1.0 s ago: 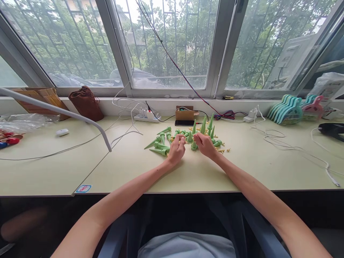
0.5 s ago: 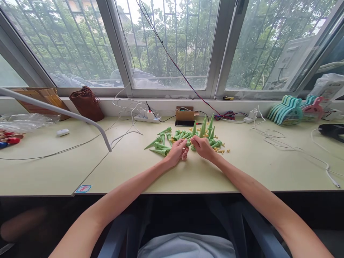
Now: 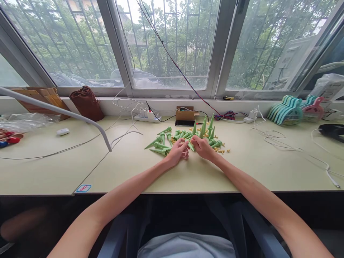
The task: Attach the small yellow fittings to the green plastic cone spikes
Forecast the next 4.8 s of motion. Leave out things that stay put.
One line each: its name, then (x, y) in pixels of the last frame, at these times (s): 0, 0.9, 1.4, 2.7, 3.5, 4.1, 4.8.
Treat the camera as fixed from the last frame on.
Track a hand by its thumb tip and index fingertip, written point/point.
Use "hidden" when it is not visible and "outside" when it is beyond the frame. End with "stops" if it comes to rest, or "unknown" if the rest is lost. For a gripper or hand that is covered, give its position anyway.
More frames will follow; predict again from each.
left hand: (190, 141)/(186, 144) (195, 149)/(189, 147) (196, 151)/(191, 147) (187, 138)/(191, 151) (193, 148)/(189, 147) (193, 146)/(192, 147) (194, 147)/(189, 151)

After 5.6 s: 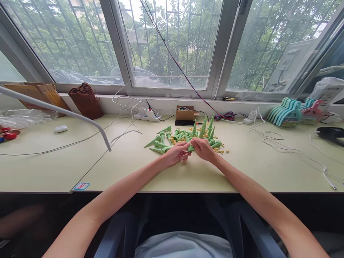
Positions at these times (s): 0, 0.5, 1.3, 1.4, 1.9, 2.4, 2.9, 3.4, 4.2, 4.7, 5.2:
green plastic cone spike: (191, 148) (189, 142) (190, 144) (188, 141) (188, 136) stops
right hand: (192, 142)/(197, 148) (192, 139)/(199, 147) (191, 141)/(196, 148) (191, 140)/(196, 147) (187, 144)/(195, 148) (186, 146)/(192, 151) (186, 146)/(192, 151) (186, 147)/(193, 151) (186, 147)/(195, 153) (187, 147)/(195, 152) (189, 142)/(195, 147)

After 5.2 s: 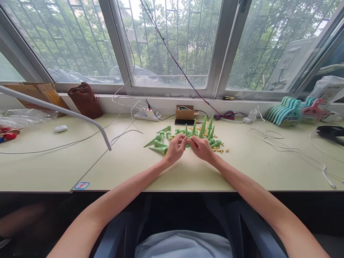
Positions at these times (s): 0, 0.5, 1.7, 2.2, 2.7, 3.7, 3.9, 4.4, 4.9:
green plastic cone spike: (187, 136) (188, 145) stops
left hand: (187, 138)/(186, 142) (191, 144)/(187, 147) (181, 138)/(183, 138) (181, 146)/(182, 142) (182, 147)/(186, 148) (185, 139)/(188, 141) (184, 135)/(187, 138) (185, 138)/(188, 135) (187, 143)/(194, 138)
right hand: (189, 141)/(195, 147) (200, 133)/(200, 139) (197, 134)/(201, 142) (192, 138)/(196, 146) (191, 140)/(190, 144) (187, 144)/(188, 145) (187, 143)/(189, 143) (189, 141)/(191, 140) (190, 141)/(190, 141)

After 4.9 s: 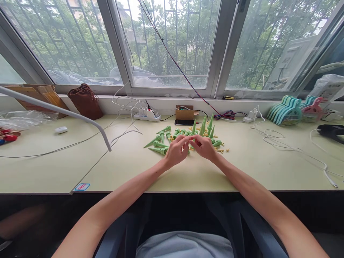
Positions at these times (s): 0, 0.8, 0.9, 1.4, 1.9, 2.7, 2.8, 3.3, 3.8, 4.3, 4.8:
green plastic cone spike: (187, 146) (187, 146) (187, 145) (185, 141) (179, 138) stops
left hand: (187, 144)/(194, 138) (189, 144)/(187, 138) (190, 146)/(188, 143) (190, 141)/(187, 146) (185, 136)/(184, 139) stops
right hand: (190, 141)/(190, 141) (194, 137)/(194, 141) (194, 137)/(194, 141) (192, 139)/(193, 142) (192, 140)/(197, 146) (192, 140)/(197, 147) (191, 140)/(197, 147) (190, 141)/(190, 144) (189, 142)/(190, 145) (189, 142)/(189, 143) (189, 140)/(193, 147)

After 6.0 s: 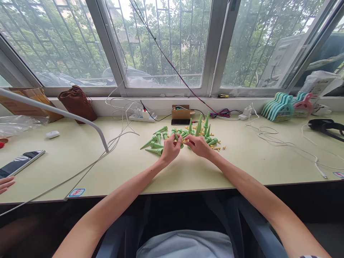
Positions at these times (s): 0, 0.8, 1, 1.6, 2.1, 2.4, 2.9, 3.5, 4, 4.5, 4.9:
right hand: (185, 142)/(185, 142) (185, 141)/(189, 148) (184, 143)/(185, 143) (184, 144)/(185, 144) (184, 143)/(185, 143) (185, 142)/(190, 147) (184, 144)/(185, 143) (185, 142)/(191, 148) (184, 144)/(186, 145) (182, 147)/(187, 150) (181, 148)/(187, 151)

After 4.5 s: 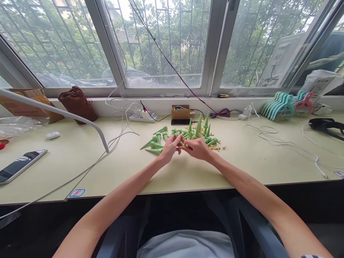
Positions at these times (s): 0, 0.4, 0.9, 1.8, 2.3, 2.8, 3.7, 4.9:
left hand: (183, 136)/(183, 139) (185, 138)/(184, 139) (186, 141)/(184, 139) (187, 142)/(185, 139) (188, 142)/(185, 140) (188, 141)/(185, 139) (185, 137)/(183, 143) (185, 137)/(187, 141)

